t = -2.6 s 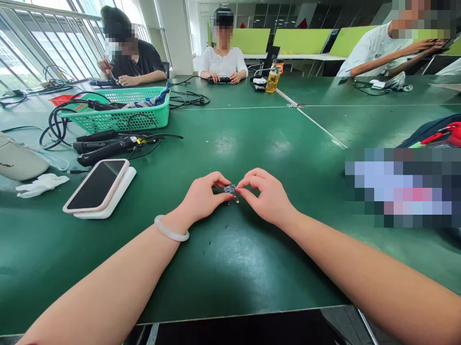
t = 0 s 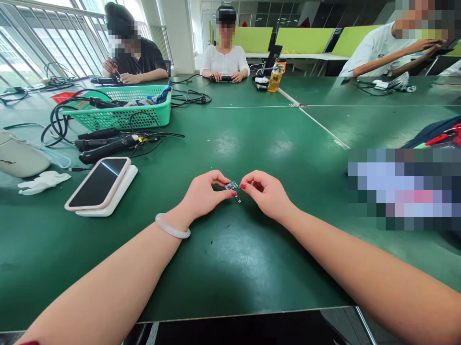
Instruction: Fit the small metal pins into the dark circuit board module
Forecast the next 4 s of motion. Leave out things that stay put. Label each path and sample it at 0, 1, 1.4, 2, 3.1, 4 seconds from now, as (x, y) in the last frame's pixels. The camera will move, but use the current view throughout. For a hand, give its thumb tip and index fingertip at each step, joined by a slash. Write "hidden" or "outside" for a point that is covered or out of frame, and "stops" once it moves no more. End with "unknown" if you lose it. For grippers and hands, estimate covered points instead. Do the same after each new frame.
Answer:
small metal pin: (239, 201) (239, 201) (236, 199) (236, 198) (240, 186) hidden
right hand: (241, 185)/(242, 189) (238, 196)/(243, 196) (240, 197)/(243, 201) (241, 192)/(243, 197) (247, 184)/(245, 189) (240, 190)/(237, 193)

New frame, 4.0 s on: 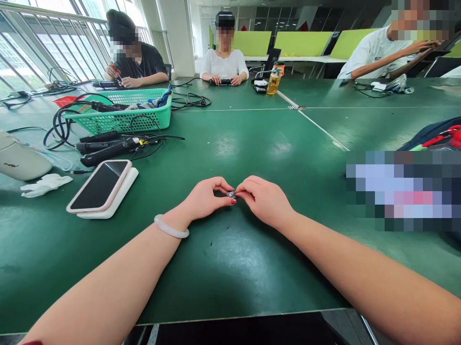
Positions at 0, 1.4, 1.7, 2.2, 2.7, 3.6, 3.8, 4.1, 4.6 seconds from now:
dark circuit board module: (231, 194) (198, 174) hidden hidden hidden (222, 181) (226, 185) (222, 181) (227, 183)
left hand: (237, 203)/(232, 194) (198, 178)/(203, 172) (149, 176)/(153, 170) (156, 172)/(154, 169) (180, 168)/(182, 164) (227, 178)/(231, 176) (229, 181)/(234, 178) (225, 178)/(229, 173) (231, 180)/(234, 179)
right hand: (239, 192)/(237, 195) (236, 189)/(243, 195) (238, 191)/(246, 198) (238, 192)/(245, 198) (234, 200)/(239, 199) (233, 202)/(231, 200) (235, 202)/(232, 202) (239, 193)/(238, 193) (238, 192)/(240, 189)

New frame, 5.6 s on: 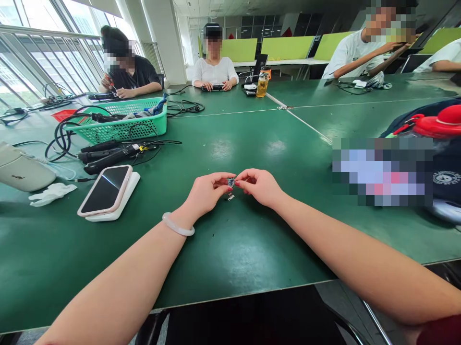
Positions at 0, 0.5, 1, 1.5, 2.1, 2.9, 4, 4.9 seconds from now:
left hand: (231, 188)/(235, 178) (229, 189)/(237, 177) (232, 192)/(237, 176) (224, 182)/(231, 180) (228, 187)/(230, 180) (227, 192)/(231, 186) (234, 197)/(233, 189) (227, 193)/(226, 186)
right hand: (236, 183)/(236, 185) (236, 183)/(237, 185) (234, 188)/(233, 188) (233, 197)/(234, 198) (240, 189)/(243, 192) (239, 191)/(237, 192) (233, 190)/(234, 192) (234, 190)/(236, 194)

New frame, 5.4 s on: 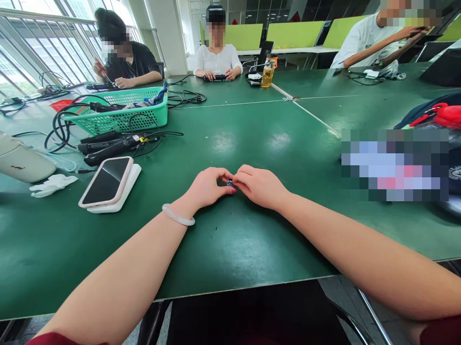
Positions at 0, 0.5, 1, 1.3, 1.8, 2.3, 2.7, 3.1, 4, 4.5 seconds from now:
dark circuit board module: (230, 182) (230, 183) (230, 182) (229, 181) (222, 174) (229, 176) (232, 176) (235, 179) (233, 178) (232, 174)
left hand: (236, 190)/(234, 183) (235, 190)/(234, 182) (236, 190)/(234, 181) (235, 188)/(234, 180) (227, 179)/(222, 174) (237, 182)/(231, 176) (239, 184)/(232, 178) (242, 187)/(235, 180) (239, 184)/(232, 178) (240, 180)/(233, 176)
right hand: (235, 183)/(234, 184) (237, 183)/(235, 185) (237, 182)/(238, 183) (236, 181)/(238, 183) (231, 191)/(230, 194) (236, 177)/(236, 179) (238, 175)/(239, 177) (240, 175)/(240, 179) (246, 181)/(245, 185) (244, 180)/(242, 185)

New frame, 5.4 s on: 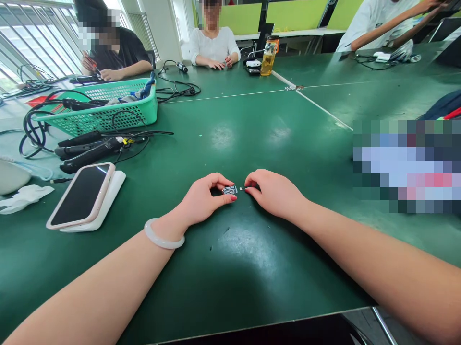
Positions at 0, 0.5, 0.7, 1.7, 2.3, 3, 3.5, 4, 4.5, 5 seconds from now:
dark circuit board module: (230, 191) (232, 194) (233, 197) (232, 190) (158, 174) (146, 171) (180, 178) (227, 186) (220, 185) (222, 183)
small metal pin: (241, 189) (241, 185) hidden hidden hidden hidden hidden (227, 199) stops
left hand: (237, 198)/(232, 188) (240, 204)/(233, 195) (240, 206)/(236, 195) (236, 194)/(240, 185) (160, 179)/(164, 174) (152, 172)/(155, 171) (209, 170)/(215, 170) (229, 183)/(231, 180) (225, 178)/(229, 177) (226, 185)/(229, 177)
right hand: (249, 188)/(249, 190) (250, 183)/(248, 189) (244, 192)/(241, 197) (237, 196)/(240, 193) (246, 184)/(244, 184) (244, 183)/(242, 188) (234, 195)/(230, 191) (232, 197)/(225, 192) (236, 196)/(237, 197) (238, 193)/(237, 194)

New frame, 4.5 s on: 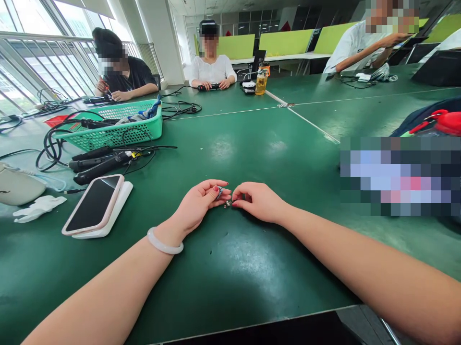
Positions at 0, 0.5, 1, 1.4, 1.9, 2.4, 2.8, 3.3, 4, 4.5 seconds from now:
dark circuit board module: (219, 192) (222, 191) (228, 193) (228, 195) (230, 200) (220, 187) (221, 192) (224, 195) (218, 191) (217, 191)
left hand: (224, 185)/(228, 185) (225, 192)/(227, 185) (229, 202)/(234, 189) (228, 201)/(234, 190) (229, 205)/(234, 189) (224, 192)/(223, 183) (223, 195)/(225, 183) (229, 203)/(225, 194) (223, 197)/(215, 191) (222, 196)/(215, 191)

